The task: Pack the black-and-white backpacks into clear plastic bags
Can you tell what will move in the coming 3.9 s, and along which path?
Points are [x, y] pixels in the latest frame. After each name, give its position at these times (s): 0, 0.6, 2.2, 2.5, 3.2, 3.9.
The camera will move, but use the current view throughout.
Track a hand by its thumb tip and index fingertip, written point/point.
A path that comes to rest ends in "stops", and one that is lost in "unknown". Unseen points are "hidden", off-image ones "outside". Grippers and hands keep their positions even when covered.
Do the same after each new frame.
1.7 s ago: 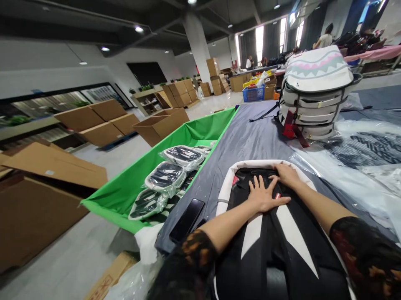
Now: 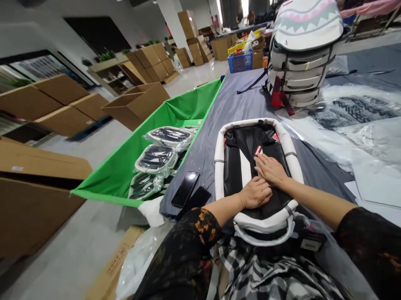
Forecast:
black-and-white backpack: [257, 177] [256, 177] [260, 178] [259, 176] [269, 197] [270, 214]
left hand: [272, 197]/[268, 196] [258, 183]/[262, 169] [270, 176]/[263, 157] [274, 176]/[264, 157] [291, 181]/[286, 167] [280, 185]/[269, 198]
right hand: [258, 168]/[254, 161] [255, 208]/[255, 208] unknown

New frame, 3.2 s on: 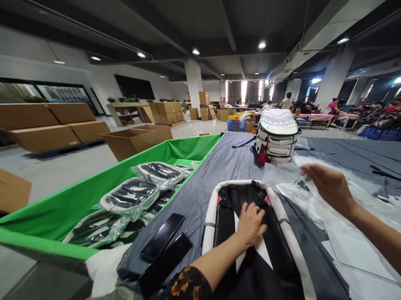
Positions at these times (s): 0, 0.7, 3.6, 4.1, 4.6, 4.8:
black-and-white backpack: [254, 246] [255, 263] [254, 243] [252, 251] [250, 228] [246, 197]
clear plastic bag: hidden [270, 221] [255, 238] [251, 255] [253, 241] [250, 226]
left hand: [273, 226]/[268, 213] [263, 227]/[253, 244] [181, 257]/[185, 239] [206, 277]/[200, 260] unknown

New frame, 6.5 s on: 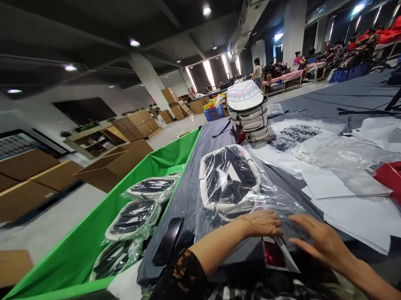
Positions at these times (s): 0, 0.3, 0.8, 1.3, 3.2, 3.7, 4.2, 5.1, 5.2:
clear plastic bag: [238, 196] [238, 196] [244, 188] [244, 201] [239, 199] [241, 205] [242, 204] [238, 197] [239, 196]
right hand: [293, 235]/[287, 223] [283, 200]/[273, 194] [289, 183]/[278, 178] [297, 210]/[291, 204] unknown

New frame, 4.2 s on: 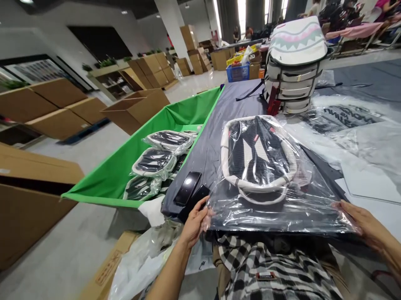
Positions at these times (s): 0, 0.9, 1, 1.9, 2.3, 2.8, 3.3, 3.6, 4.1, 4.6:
clear plastic bag: [266, 177] [266, 169] [267, 169] [269, 169] [268, 169] [267, 170] [259, 171] [263, 172] [266, 169] [262, 167]
left hand: [206, 206]/[205, 197] [208, 189]/[213, 196] [218, 186]/[215, 185] [259, 187]/[254, 191] [257, 184]/[252, 191] [258, 184]/[252, 193] [262, 187]/[250, 193] [264, 188]/[251, 193] [257, 184]/[252, 193] [258, 184]/[254, 192]
right hand: [339, 204]/[337, 205] [332, 180]/[324, 186] [333, 181]/[325, 186] [344, 183]/[335, 188] [327, 179]/[332, 196] unknown

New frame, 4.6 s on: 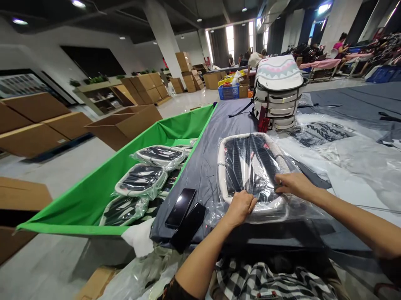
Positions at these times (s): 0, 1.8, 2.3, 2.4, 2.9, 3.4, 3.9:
clear plastic bag: [258, 181] hidden [253, 188] [258, 186] [262, 180] [262, 178] [265, 179]
right hand: [277, 194]/[275, 188] outside outside outside [240, 202]/[241, 194] [247, 218]/[237, 214] [245, 212]/[240, 212]

